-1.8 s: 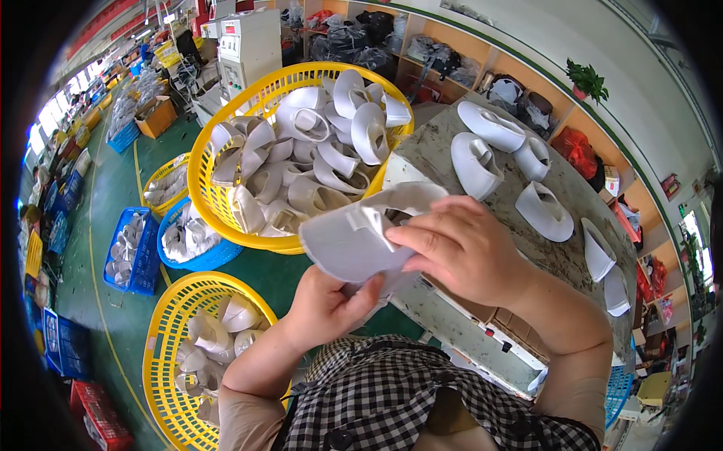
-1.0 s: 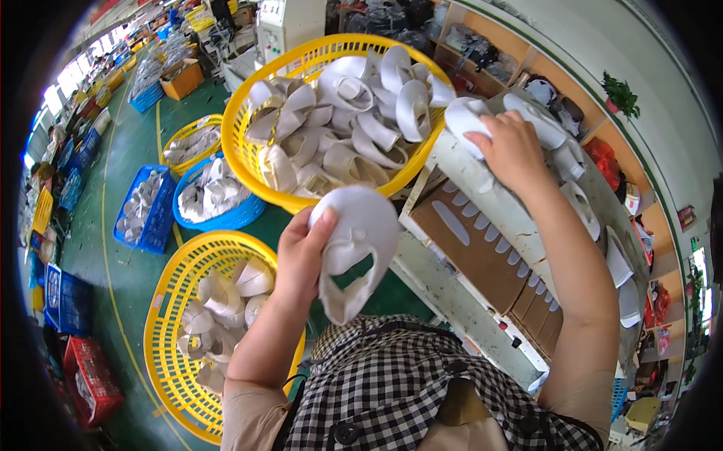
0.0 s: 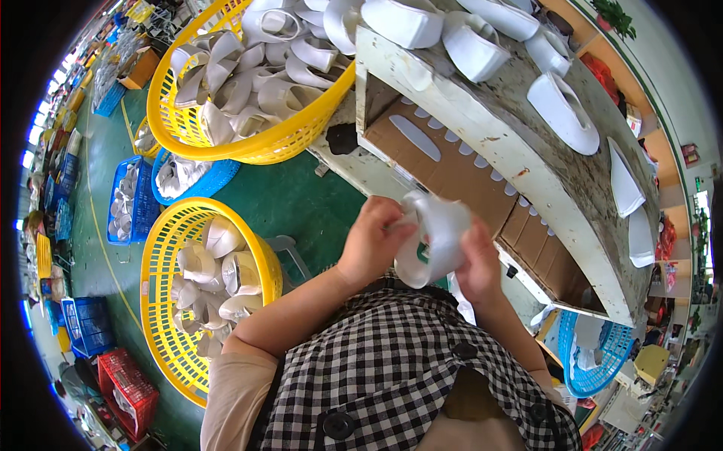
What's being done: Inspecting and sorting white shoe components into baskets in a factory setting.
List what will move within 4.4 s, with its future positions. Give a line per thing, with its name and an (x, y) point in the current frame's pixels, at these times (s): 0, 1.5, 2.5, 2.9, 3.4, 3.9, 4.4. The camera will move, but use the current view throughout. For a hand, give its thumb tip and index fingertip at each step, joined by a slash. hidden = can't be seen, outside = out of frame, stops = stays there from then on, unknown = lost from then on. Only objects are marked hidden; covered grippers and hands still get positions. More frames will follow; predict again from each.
white shoe upper with strap: (433, 237) (492, 293) (487, 294) (483, 310) (492, 283) (489, 288) (498, 301)
flat white oblong insert: hidden hidden (522, 262) (523, 275) (513, 287) (509, 290) (516, 277)
left hand: (408, 228)/(402, 216) (499, 308)/(495, 302) (512, 276)/(503, 283) (490, 314)/(485, 290) (496, 294)/(503, 283) (494, 290)/(501, 286) (504, 283)/(505, 284)
right hand: (476, 232)/(460, 207) (563, 229)/(568, 219) (519, 288)/(522, 279) (527, 277)/(519, 270) (506, 302)/(519, 284) (506, 299)/(518, 281) (507, 298)/(526, 274)

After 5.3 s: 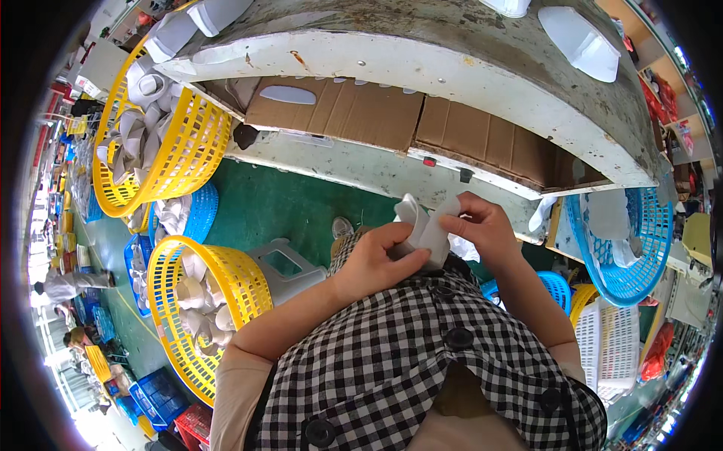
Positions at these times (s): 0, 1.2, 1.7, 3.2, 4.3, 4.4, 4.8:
white shoe upper with strap: (423, 231) (405, 171) (423, 189) (408, 211) (408, 199) (402, 195) (401, 205)
left hand: (425, 256)/(418, 251) (373, 154)/(403, 164) (422, 193)/(431, 193) (398, 213)/(413, 191) (378, 189)/(391, 200) (369, 183)/(386, 189) (376, 205)/(381, 191)
right hand: (445, 223)/(444, 219) (396, 232)/(409, 207) (446, 170)/(437, 178) (441, 177)/(426, 177) (419, 211)/(421, 198) (422, 218)/(422, 206) (431, 180)/(419, 184)

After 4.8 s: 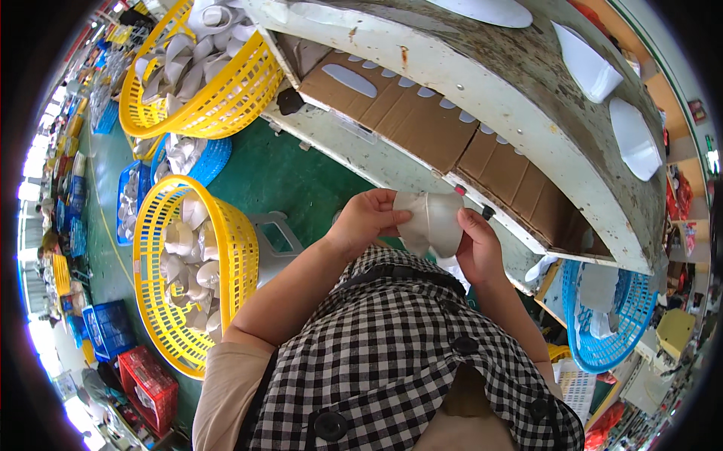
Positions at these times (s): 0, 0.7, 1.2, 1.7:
white shoe upper with strap: (429, 222) (383, 212) (284, 204) (216, 295)
left hand: (409, 215)/(414, 202) (365, 202)/(373, 197) (285, 223)/(266, 197) (232, 305)/(229, 304)
right hand: (464, 209)/(452, 208) (415, 191)/(403, 196) (353, 185)/(344, 186) (335, 204)/(330, 204)

